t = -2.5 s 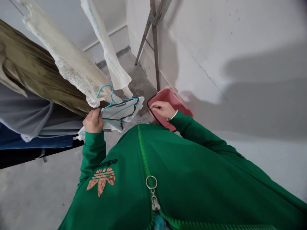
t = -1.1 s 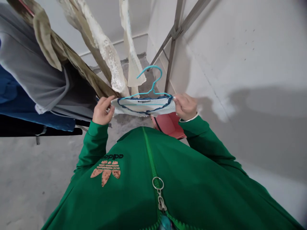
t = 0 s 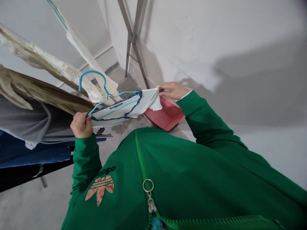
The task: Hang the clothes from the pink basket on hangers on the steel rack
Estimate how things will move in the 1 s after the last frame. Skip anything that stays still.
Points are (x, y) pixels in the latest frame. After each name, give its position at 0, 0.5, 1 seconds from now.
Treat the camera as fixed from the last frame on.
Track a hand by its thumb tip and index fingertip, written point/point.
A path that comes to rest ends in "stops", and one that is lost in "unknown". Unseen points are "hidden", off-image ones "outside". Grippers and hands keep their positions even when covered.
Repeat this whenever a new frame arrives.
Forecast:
white top with navy trim: (127, 109) (131, 120) (157, 94)
turquoise wire hanger: (108, 98) (126, 104) (142, 55)
left hand: (90, 114)/(90, 117) (101, 115)/(101, 115) (118, 124)/(120, 122)
right hand: (157, 95)/(157, 93) (155, 108)/(159, 112) (176, 71)/(173, 80)

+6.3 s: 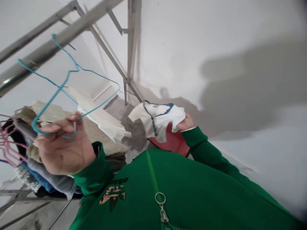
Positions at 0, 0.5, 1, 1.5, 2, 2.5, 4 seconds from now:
white top with navy trim: (157, 119) (205, 122) (156, 138) (156, 138) hidden hidden hidden
turquoise wire hanger: (77, 80) (95, 83) (87, 83) stops
small plain white garment: (103, 120) (103, 120) (103, 120) (104, 123) (123, 138) (131, 148) (128, 152)
turquoise wire hanger: (53, 84) (53, 84) (53, 84) (62, 89) (72, 85) (52, 90) (52, 90)
cream lace top: (96, 137) (96, 137) (96, 137) (96, 137) (96, 137) hidden (112, 138)
beige wire hanger: (11, 113) (11, 113) (11, 113) (11, 113) (11, 113) hidden outside
left hand: (56, 135)/(69, 128) (116, 123)/(115, 121) (126, 127)/(116, 112) (104, 113)/(95, 110) (128, 139)/(128, 141) unknown
right hand: (182, 107)/(170, 112) (206, 109)/(203, 113) unknown

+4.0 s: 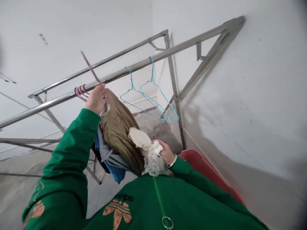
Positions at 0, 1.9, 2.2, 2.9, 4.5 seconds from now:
turquoise wire hanger: (154, 89) (170, 89) (184, 87) (175, 83) (175, 83)
turquoise wire hanger: (136, 96) (167, 91) (183, 91) (172, 88) (172, 88)
cream lace top: (141, 141) (187, 170) (187, 170) hidden hidden
beige wire hanger: (95, 75) (163, 77) (178, 83) (169, 80) (169, 80)
khaki garment: (121, 133) (121, 133) (121, 133) (123, 126) (165, 163)
dark pink wire hanger: (92, 95) (92, 95) (92, 95) (99, 100) hidden
left hand: (104, 82)/(106, 87) (169, 67)/(164, 61) (178, 72)/(174, 72) (119, 123)/(114, 116) unknown

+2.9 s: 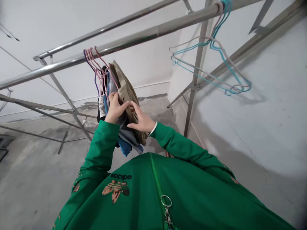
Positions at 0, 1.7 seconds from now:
khaki garment: (130, 105) (166, 148)
right hand: (127, 126)/(130, 100) (177, 144)/(179, 148)

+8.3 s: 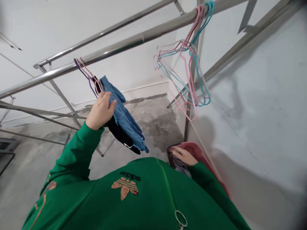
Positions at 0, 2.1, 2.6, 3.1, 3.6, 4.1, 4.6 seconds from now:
grey garment: (181, 166) hidden (192, 159) hidden hidden hidden hidden
blue shirt: (122, 115) (216, 174) hidden hidden hidden (156, 151) (156, 151)
pink wire hanger: (92, 78) (119, 105) (119, 105) (119, 105) (105, 93) (155, 82) (184, 81)
black top with white lace: (120, 133) (120, 133) (120, 133) (120, 133) (108, 107) (105, 111) (102, 115)
pink wire hanger: hidden hidden hidden (97, 84) (96, 82) (98, 89) (94, 95)
left hand: (115, 99)/(115, 94) (207, 166)/(214, 169) (166, 153)/(166, 152) (118, 145)/(120, 147) (101, 110)/(96, 99) (106, 115)/(103, 115) (97, 128)/(92, 133)

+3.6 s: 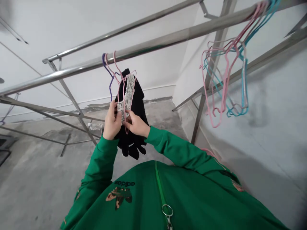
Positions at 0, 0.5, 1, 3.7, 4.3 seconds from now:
pink wire hanger: (126, 93) (192, 84) (226, 84) (234, 105) (234, 105)
black top with white lace: (132, 109) (126, 115) (122, 119) hidden (274, 179)
pink wire hanger: (117, 80) (117, 88) (112, 94) (131, 110) (131, 110)
left hand: (121, 111)/(116, 99) (126, 117)/(121, 117) (114, 131)/(109, 136) (158, 136)/(160, 129) (154, 154)/(158, 150)
right hand: (121, 122)/(122, 111) (190, 101)/(184, 99) (216, 111)/(231, 98) unknown

